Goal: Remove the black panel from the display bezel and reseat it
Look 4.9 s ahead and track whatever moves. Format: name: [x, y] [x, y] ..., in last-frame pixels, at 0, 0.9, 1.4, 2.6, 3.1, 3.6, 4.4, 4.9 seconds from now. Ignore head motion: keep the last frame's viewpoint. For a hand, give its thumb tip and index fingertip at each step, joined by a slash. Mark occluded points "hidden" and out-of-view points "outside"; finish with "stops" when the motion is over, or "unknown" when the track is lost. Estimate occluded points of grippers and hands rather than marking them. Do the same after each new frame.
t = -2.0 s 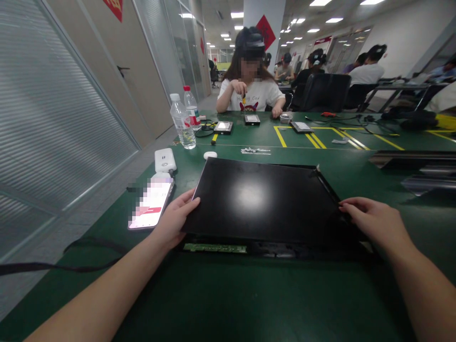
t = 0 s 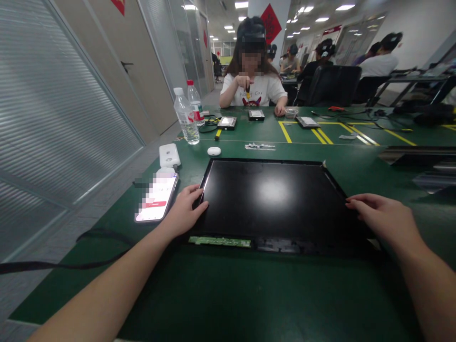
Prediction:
left hand: [207, 201]/[207, 193] [209, 231]/[222, 213] [206, 231]/[220, 211] [198, 202]/[206, 193] [199, 202]/[207, 195] [200, 201]/[203, 194] [206, 193]/[200, 182] [205, 193]/[210, 189]

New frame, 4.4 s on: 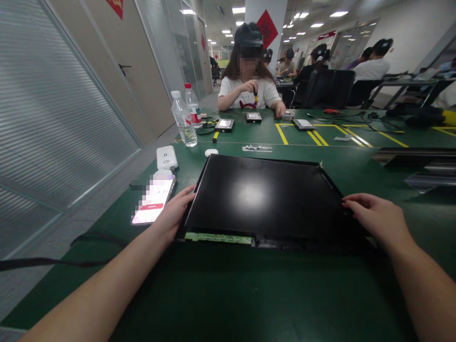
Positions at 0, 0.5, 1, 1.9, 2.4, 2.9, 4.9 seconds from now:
black display panel: [268, 197] [266, 196] [265, 197] [264, 195] [269, 185] [278, 174] [402, 185]
left hand: [203, 194]/[197, 184] [203, 195]/[207, 191] [204, 203]/[204, 200] [206, 197]/[201, 197] [200, 194]/[198, 188] [196, 195]/[191, 181] [214, 214]/[213, 197]

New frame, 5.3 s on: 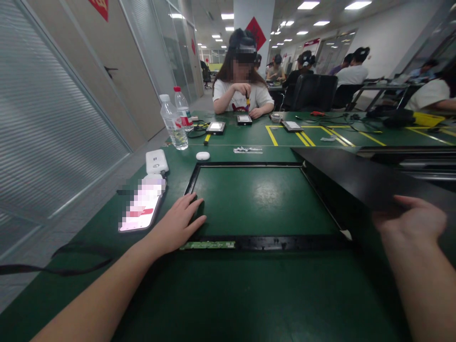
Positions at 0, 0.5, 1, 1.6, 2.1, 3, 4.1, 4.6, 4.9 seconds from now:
black display panel: [374, 181] [363, 179] [361, 179] [358, 178] [357, 179] [357, 179] [338, 159] [293, 188] [270, 196]
left hand: [205, 216]/[203, 200] [205, 217]/[202, 200] [205, 217]/[201, 201] [206, 217]/[203, 200] [206, 218]/[203, 200] [207, 218]/[204, 202] [202, 208]/[201, 194] [175, 180]/[196, 180] [170, 193]/[180, 174]
right hand: [392, 197]/[408, 195] [376, 201]/[391, 197] [373, 201]/[386, 198] [367, 202]/[381, 199] [367, 202]/[379, 199] [366, 201]/[379, 198] [386, 190]/[396, 181] unknown

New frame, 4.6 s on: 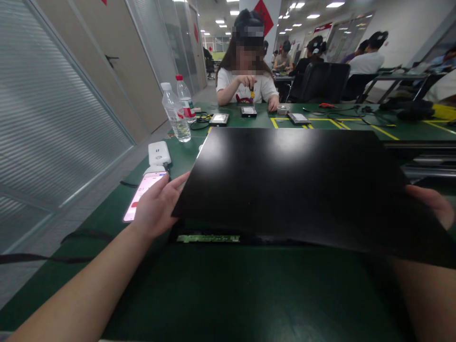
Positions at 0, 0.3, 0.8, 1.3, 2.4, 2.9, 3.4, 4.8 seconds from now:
black display panel: [299, 182] [274, 190] [237, 182] [246, 184] [253, 185] [254, 186] [255, 187] [257, 188]
left hand: [177, 171]/[198, 172] [173, 184]/[182, 166] [156, 174]/[163, 163] [177, 173]/[177, 167] [190, 174]/[194, 169] [192, 176]/[196, 171] [194, 183]/[197, 173] [197, 189]/[197, 177]

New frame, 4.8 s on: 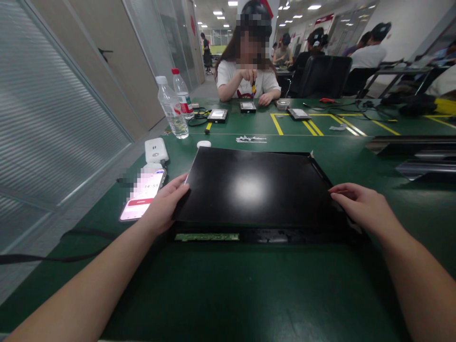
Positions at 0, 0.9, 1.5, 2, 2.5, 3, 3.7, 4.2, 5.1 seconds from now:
right hand: [331, 194]/[329, 194] [334, 193]/[331, 194] [367, 173]/[345, 175] [373, 174]/[345, 172] [372, 172]/[350, 173] unknown

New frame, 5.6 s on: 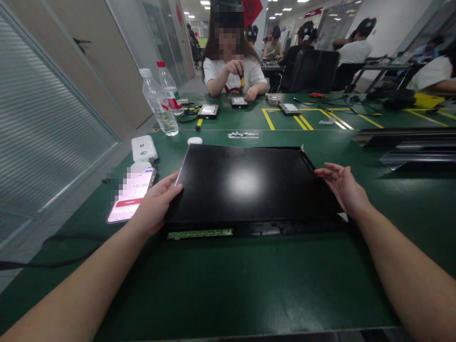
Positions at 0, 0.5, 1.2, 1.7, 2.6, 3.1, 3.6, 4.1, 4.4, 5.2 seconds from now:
right hand: [347, 161]/[325, 166] [350, 163]/[324, 167] [359, 162]/[331, 167] [345, 167]/[331, 165] [363, 163]/[339, 166] [318, 187]/[317, 186] [321, 190]/[317, 183] [323, 192]/[315, 183] stops

